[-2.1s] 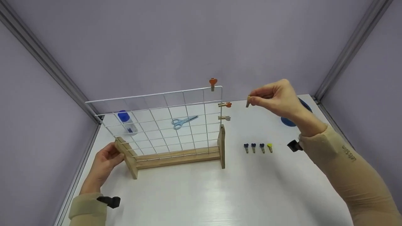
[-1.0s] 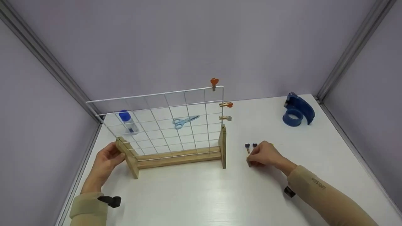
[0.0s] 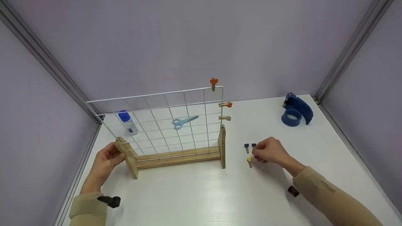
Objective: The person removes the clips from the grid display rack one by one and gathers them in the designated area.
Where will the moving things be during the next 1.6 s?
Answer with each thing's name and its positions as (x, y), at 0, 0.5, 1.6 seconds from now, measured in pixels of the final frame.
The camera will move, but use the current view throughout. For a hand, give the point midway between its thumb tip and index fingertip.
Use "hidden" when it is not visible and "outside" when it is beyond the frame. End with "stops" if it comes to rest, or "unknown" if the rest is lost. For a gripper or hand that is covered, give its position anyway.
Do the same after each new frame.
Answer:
right hand: (253, 152) (252, 126) (216, 81)

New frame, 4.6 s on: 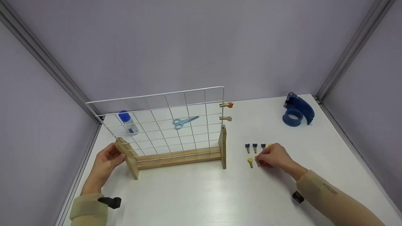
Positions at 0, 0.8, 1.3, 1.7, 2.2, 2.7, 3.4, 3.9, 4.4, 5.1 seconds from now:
orange heart wooden clip: (227, 105) (227, 105) (227, 105) (227, 105) (226, 104) (226, 105) (240, 108) (253, 119) (265, 152) (267, 163)
right hand: (256, 158) (259, 157) (256, 134) (241, 112) (230, 105) (229, 105) (243, 109) (256, 118) (264, 148) (266, 160)

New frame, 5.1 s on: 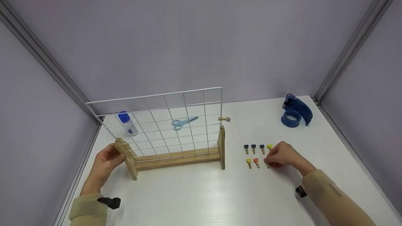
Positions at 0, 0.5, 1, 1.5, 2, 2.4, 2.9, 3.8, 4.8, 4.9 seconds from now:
white heart wooden clip: (224, 119) (224, 119) (224, 119) (224, 119) (224, 118) (224, 118) (226, 117) (242, 126) (270, 137) (272, 140)
right hand: (265, 160) (264, 159) (261, 144) (240, 125) (229, 120) (228, 119) (228, 118) (242, 124) (267, 133) (270, 137)

